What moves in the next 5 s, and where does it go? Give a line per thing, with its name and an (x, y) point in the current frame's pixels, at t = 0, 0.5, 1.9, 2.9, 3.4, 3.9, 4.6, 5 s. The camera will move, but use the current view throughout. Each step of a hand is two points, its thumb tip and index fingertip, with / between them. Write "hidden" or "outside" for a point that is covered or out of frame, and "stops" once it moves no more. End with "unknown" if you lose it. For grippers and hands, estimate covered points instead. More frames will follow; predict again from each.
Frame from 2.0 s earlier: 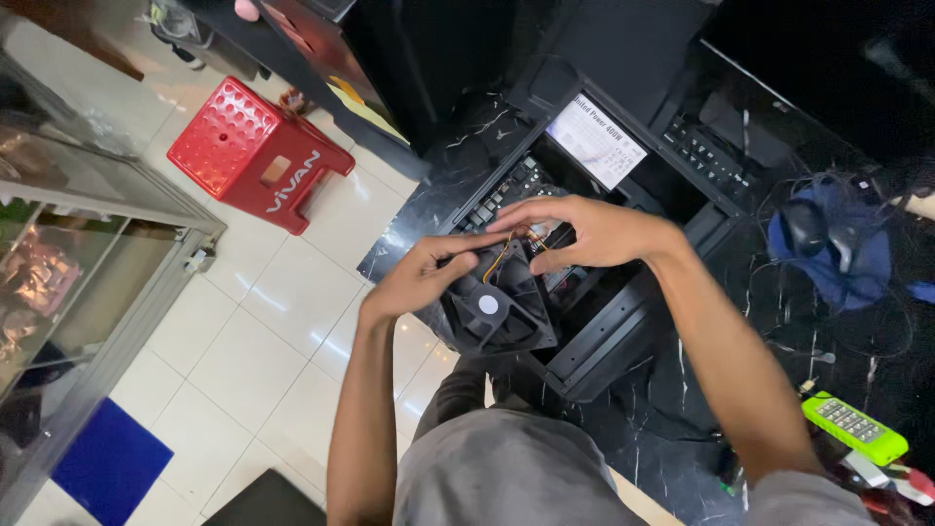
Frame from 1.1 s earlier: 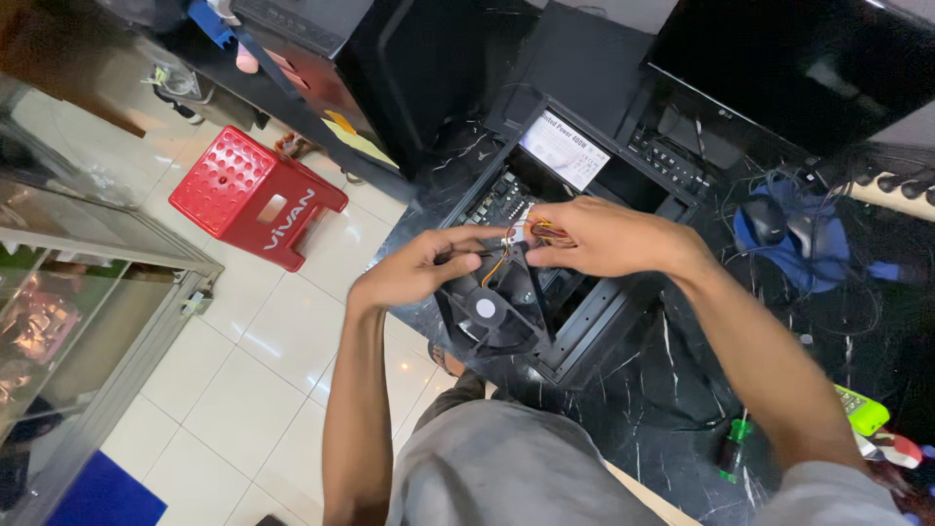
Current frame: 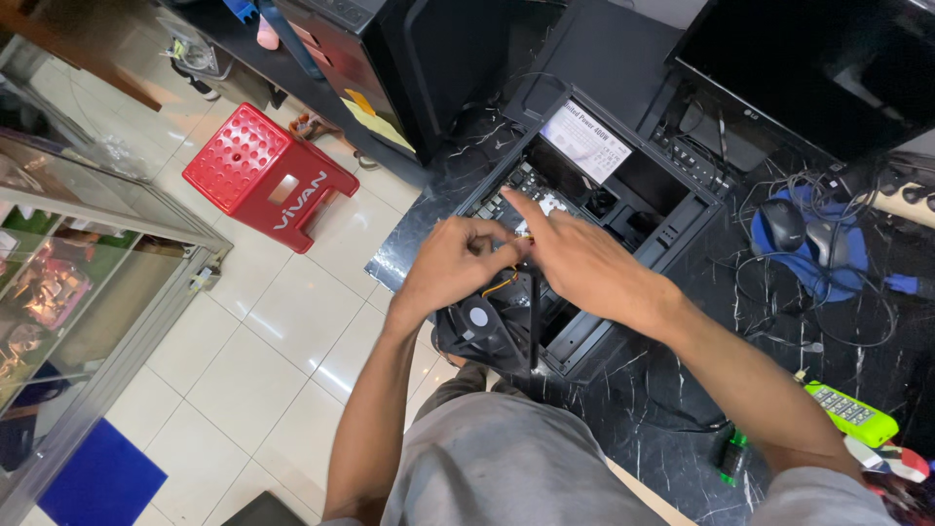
black computer case fan with cable: (488, 316) (483, 316) (502, 274) (522, 291) (540, 298) (543, 295) (543, 288) (554, 298)
left hand: (519, 250)/(520, 251) (509, 255)/(510, 259) (512, 216)/(486, 228) (508, 267)/(494, 270) (524, 280)/(515, 285) (524, 276)/(520, 283) (523, 271)/(524, 280) (535, 307)/(531, 285)
right hand: (541, 247)/(513, 196) (533, 246)/(527, 219) (498, 204)/(494, 202) (502, 227)/(513, 226) (509, 218)/(519, 217) stops

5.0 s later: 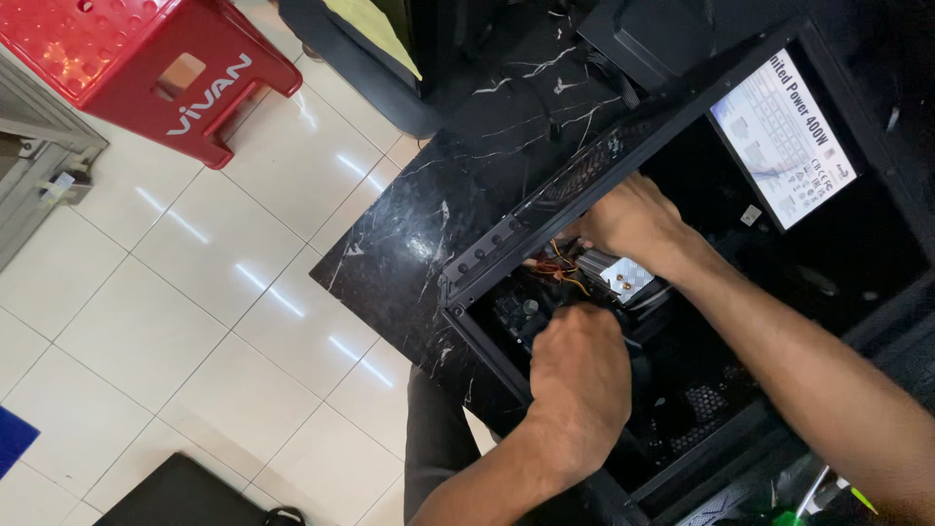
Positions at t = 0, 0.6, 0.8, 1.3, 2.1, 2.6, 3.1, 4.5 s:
black computer case fan with cable: (625, 374) (603, 370) (609, 374) (594, 358) (603, 376) (608, 379) (607, 382) (609, 388)
left hand: (591, 381)/(586, 340) (571, 342)/(566, 348) (580, 352)/(572, 363) (578, 345)/(571, 344) (581, 382)/(595, 353) (582, 383)/(597, 353) (585, 394)/(599, 346) (591, 351)/(585, 360)
right hand: (566, 231)/(582, 229) (562, 238)/(569, 228) (559, 238)/(566, 233) (559, 247)/(584, 249) (549, 254)/(571, 226) (565, 241)/(574, 231) (564, 240)/(562, 235) (528, 284)/(531, 277)

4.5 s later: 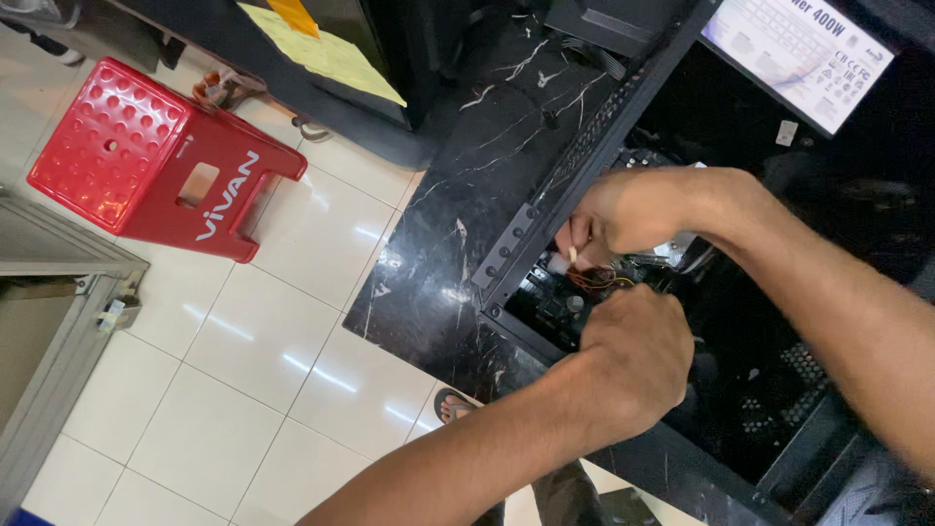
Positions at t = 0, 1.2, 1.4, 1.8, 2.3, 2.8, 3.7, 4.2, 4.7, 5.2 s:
left hand: (654, 329)/(650, 341) (665, 384)/(653, 330) (660, 379)/(651, 328) (660, 384)/(649, 315) (657, 379)/(652, 326) (645, 319)/(644, 331) (651, 378)/(651, 322) (644, 310)/(636, 330) (645, 297)/(642, 323) (631, 290)/(630, 311)
right hand: (564, 275)/(564, 269) (571, 210)/(572, 199) (558, 211)/(584, 197) (576, 208)/(570, 188) (574, 211)/(574, 209) (579, 216)/(593, 217) (588, 210)/(600, 217) (583, 208)/(600, 215) (586, 221)/(592, 219) (579, 222)/(592, 219)

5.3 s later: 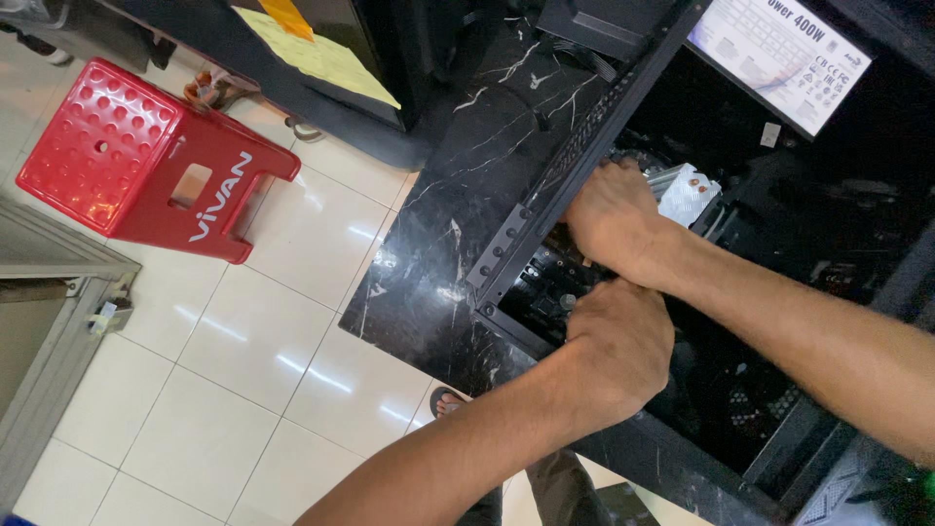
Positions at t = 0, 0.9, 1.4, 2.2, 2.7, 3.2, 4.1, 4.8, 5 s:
black computer case fan with cable: (671, 359) (666, 366) (663, 361) (604, 345) (556, 294) (580, 252) (624, 190) (633, 164) (631, 163)
left hand: (621, 293)/(626, 314) (624, 307)/(627, 323) (632, 317)/(623, 332) (584, 268)/(576, 273) (553, 202)/(562, 205) (599, 199)/(589, 202) (709, 128)/(725, 75) (669, 121)/(632, 93) (660, 125)/(634, 96)
right hand: (574, 213)/(580, 220) (571, 215)/(577, 225) (576, 211)/(587, 209) (573, 199)/(578, 196) (757, 362)/(713, 293) (588, 271)/(599, 215) (531, 216)/(564, 183) (611, 153)/(624, 168) (633, 141)/(628, 181)

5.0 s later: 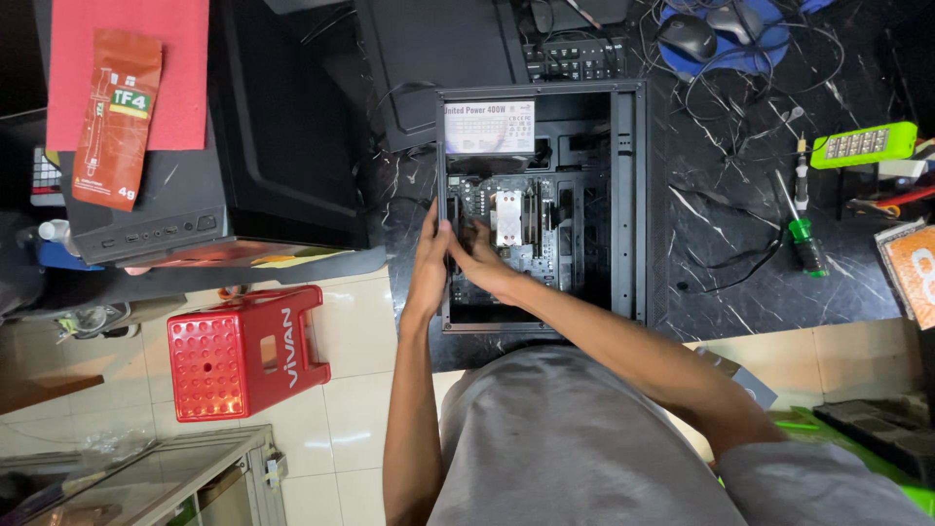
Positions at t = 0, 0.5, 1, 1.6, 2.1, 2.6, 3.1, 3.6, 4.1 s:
black computer case fan with cable: (457, 226) (466, 238) (468, 243) (491, 242) (470, 242) (456, 232) (461, 230) (459, 231) (464, 225)
left hand: (446, 220)/(438, 198) (428, 216)/(439, 195) (430, 242)/(424, 203) (509, 292)/(453, 198) (454, 250)/(451, 226) (465, 267)/(445, 270) (470, 247)/(449, 248) (468, 247)/(450, 252) (467, 261)/(462, 218)
right hand: (445, 226)/(474, 218) (456, 232)/(464, 219) (466, 244)/(474, 239) (480, 215)/(480, 202) (479, 243)/(470, 244) (467, 224)/(454, 188) (470, 285)/(459, 278) (480, 211)/(453, 218) (483, 179)/(450, 216)

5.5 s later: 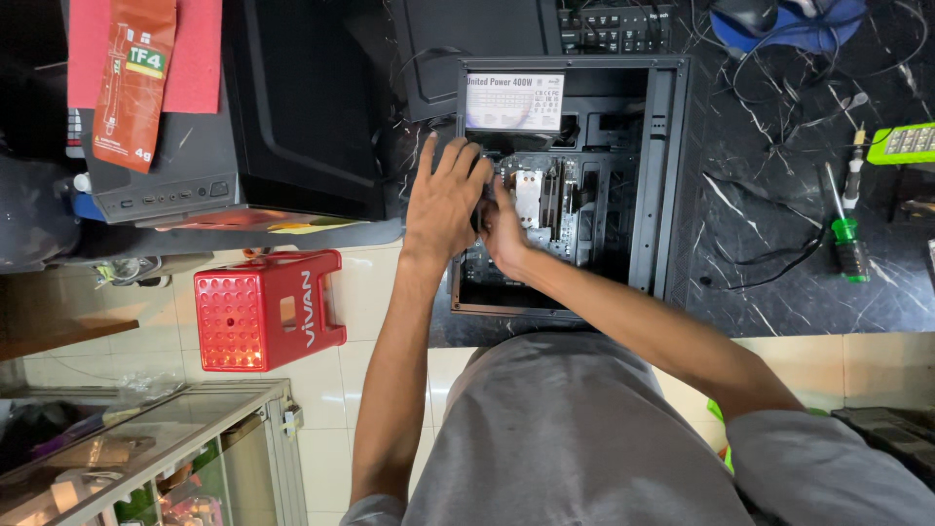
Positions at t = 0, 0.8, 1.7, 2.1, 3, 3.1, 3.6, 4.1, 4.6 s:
left hand: (464, 228)/(482, 182) (472, 238)/(483, 181) (466, 241)/(487, 176) (470, 241)/(491, 175) (468, 245)/(485, 154) (476, 242)/(485, 159) (480, 240)/(477, 169) (473, 214)/(470, 161) (472, 212)/(445, 161)
right hand: (500, 168)/(466, 184) (496, 183)/(479, 199) (481, 232)/(484, 234) (485, 222)/(478, 228) (478, 177)/(464, 188) (481, 167)/(461, 181) (482, 170)/(468, 195) (476, 192)/(470, 194) (518, 260)/(511, 231)

